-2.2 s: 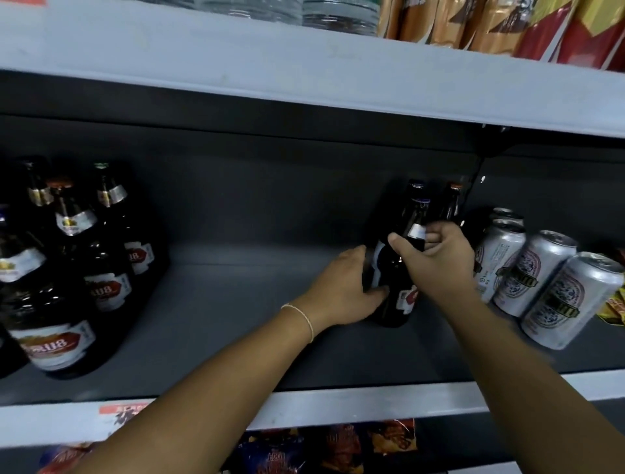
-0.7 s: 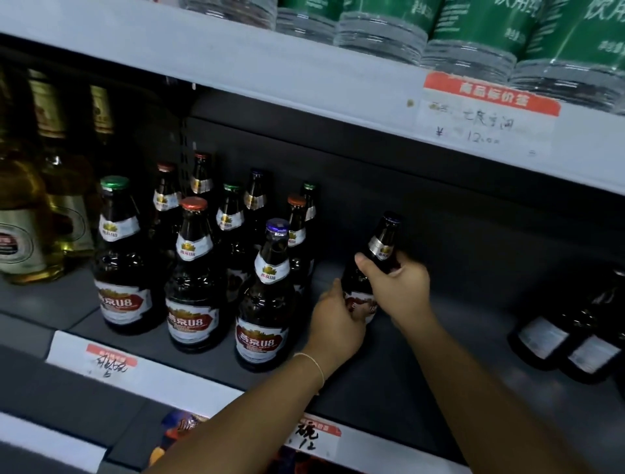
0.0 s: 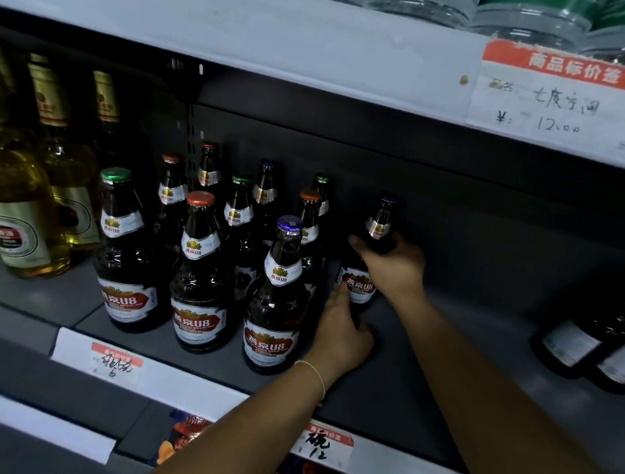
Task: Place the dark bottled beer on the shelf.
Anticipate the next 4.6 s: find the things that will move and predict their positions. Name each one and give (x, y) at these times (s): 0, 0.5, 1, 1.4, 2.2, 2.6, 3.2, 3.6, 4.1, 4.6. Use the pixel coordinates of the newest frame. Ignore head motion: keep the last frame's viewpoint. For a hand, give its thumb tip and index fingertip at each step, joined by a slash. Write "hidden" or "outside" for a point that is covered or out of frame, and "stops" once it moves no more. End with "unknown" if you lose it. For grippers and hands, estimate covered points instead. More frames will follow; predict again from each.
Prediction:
dark beer bottle with blue cap: (578, 334) (578, 334) (578, 334) (578, 334) (578, 334) (587, 323) (563, 341) (484, 324) (404, 308) (369, 301)
left hand: (362, 319)/(342, 279) (365, 325)/(341, 278) (369, 327)/(342, 280) (378, 324)/(376, 287) (591, 339)/(606, 295) (568, 346)/(569, 301) (552, 377)/(525, 329) (529, 385)/(478, 327) (419, 358)/(402, 317) (354, 366)/(351, 323)
right hand: (351, 234)/(371, 236) (351, 232)/(373, 235) (353, 237)/(373, 232) (410, 264)/(425, 254) outside (617, 304)/(612, 300) (580, 298)/(610, 317) (493, 281)/(521, 295) (394, 286)/(405, 276) (348, 276)/(363, 268)

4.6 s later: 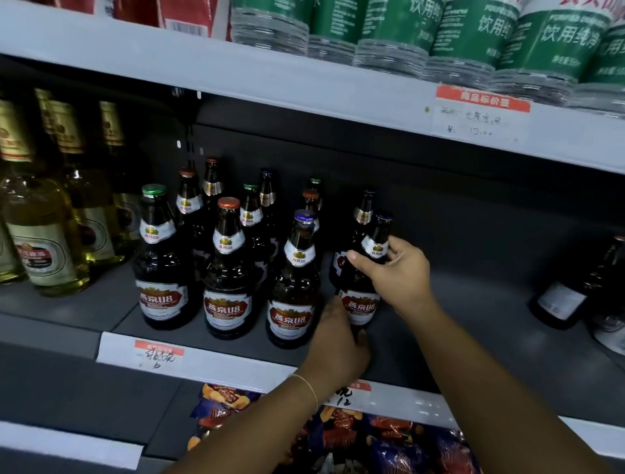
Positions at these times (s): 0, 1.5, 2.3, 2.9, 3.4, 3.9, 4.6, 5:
dark beer bottle with blue cap: (365, 277) (354, 266) (352, 261) stops
dark beer bottle with orange cap: (576, 288) (576, 288) (576, 288) (576, 288) (571, 281) (566, 281) (485, 277) (425, 294)
left hand: (361, 328)/(353, 295) (360, 336)/(334, 284) (431, 298)/(424, 272) (555, 284)/(542, 258) (571, 284)/(559, 259) (554, 302)/(540, 271) (520, 310)/(475, 279) (446, 332)/(425, 302)
right hand: (349, 255)/(359, 247) (340, 245)/(354, 236) (462, 263)/(467, 262) (590, 272)/(603, 270) (579, 271)/(593, 262) (567, 266)/(582, 256) (482, 250)/(502, 251) (434, 265)/(432, 257)

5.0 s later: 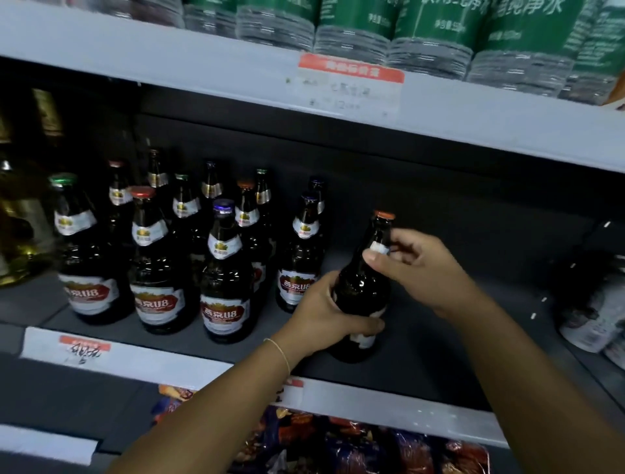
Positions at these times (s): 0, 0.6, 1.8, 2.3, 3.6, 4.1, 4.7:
dark beer bottle with orange cap: (364, 288) (311, 295) (299, 289) (299, 292) (299, 291) (295, 291) (288, 302)
left hand: (379, 327)/(363, 296) (319, 332)/(312, 288) (284, 335)/(266, 293) (276, 340)/(264, 306) (252, 345)/(263, 314) (243, 341)/(260, 317) (374, 320)/(384, 293)
right hand: (365, 257)/(365, 248) (298, 263)/(305, 254) (290, 330)/(301, 295) (280, 344)/(298, 302) (275, 349)/(296, 307) (278, 342)/(302, 299) (398, 314)/(404, 295)

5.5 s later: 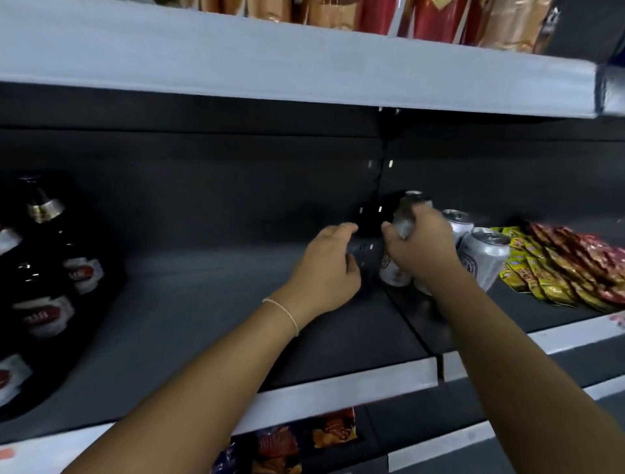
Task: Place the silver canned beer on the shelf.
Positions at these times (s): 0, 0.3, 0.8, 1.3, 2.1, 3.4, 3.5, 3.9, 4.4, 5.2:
silver beer can: (415, 239) (431, 255) (410, 231) (320, 245) (188, 253) (177, 249) (174, 248) (171, 247) (159, 247) (150, 241)
left hand: (351, 254)/(357, 219) (357, 254)/(359, 221) (349, 252)/(346, 221) (327, 264)/(303, 245) (197, 275)/(165, 262) (159, 281)/(153, 273) (155, 280)/(153, 272) (153, 282)/(150, 272) (145, 291)/(138, 276) (304, 248)/(311, 230)
right hand: (386, 223)/(399, 220) (399, 212)/(410, 200) (383, 218)/(390, 220) (294, 219)/(305, 190) (130, 256)/(163, 235) (170, 267)/(166, 246) (170, 267)/(166, 247) (169, 268)/(164, 248) (189, 268)/(199, 247) (346, 236)/(349, 217)

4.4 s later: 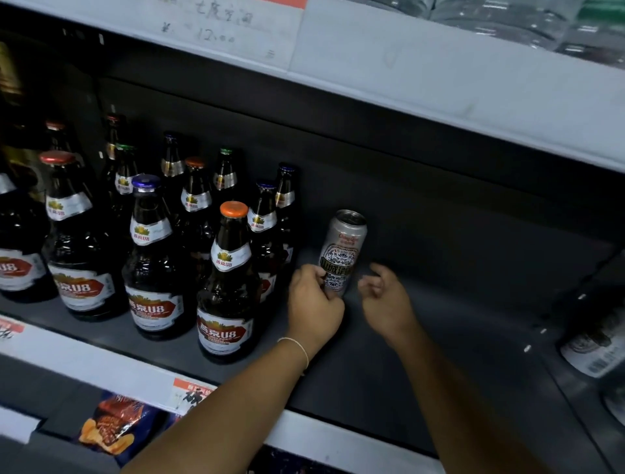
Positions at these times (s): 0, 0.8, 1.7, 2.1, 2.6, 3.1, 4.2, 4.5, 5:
silver beer can: (341, 254) (346, 239) stops
silver beer can: hidden hidden outside outside (568, 355) (406, 307) (331, 283) stops
left hand: (326, 293)/(325, 277) (510, 319)/(520, 302) outside outside (472, 342)/(486, 313) (397, 362)/(401, 318) (333, 327)/(322, 294) (332, 326)/(315, 298) (333, 326)/(317, 296)
right hand: (360, 283)/(369, 265) (571, 327)/(576, 305) outside outside (542, 367)/(563, 337) (391, 331)/(407, 292) (325, 302)/(334, 271) (319, 305)/(332, 278) (316, 304)/(331, 273)

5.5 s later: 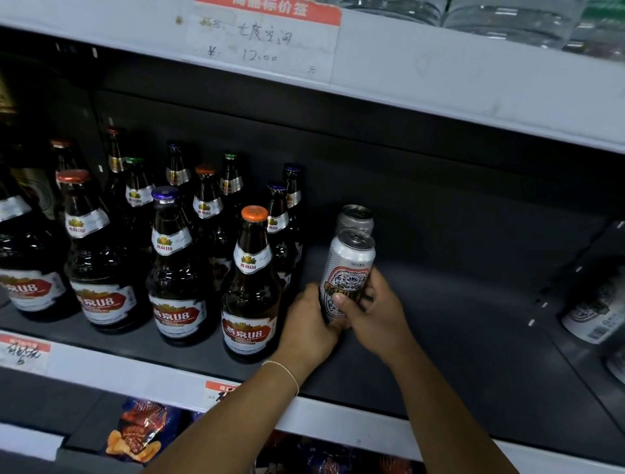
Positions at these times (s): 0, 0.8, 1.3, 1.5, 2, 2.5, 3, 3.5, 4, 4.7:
silver beer can: outside outside outside outside outside outside outside outside (486, 303) (361, 308)
left hand: (346, 316)/(329, 293) (347, 305)/(331, 290) (346, 305)/(330, 291) (344, 307)/(331, 299) (455, 311)/(459, 282) (620, 336)/outside (614, 351)/outside (571, 346)/(562, 308) (493, 372)/(466, 319) (361, 362)/(345, 322)
right hand: (333, 299)/(345, 269) (337, 288)/(347, 264) (335, 285)/(347, 258) (341, 289)/(354, 264) (493, 281)/(490, 268) outside outside (614, 343)/outside (466, 341)/(482, 294) (340, 341)/(360, 302)

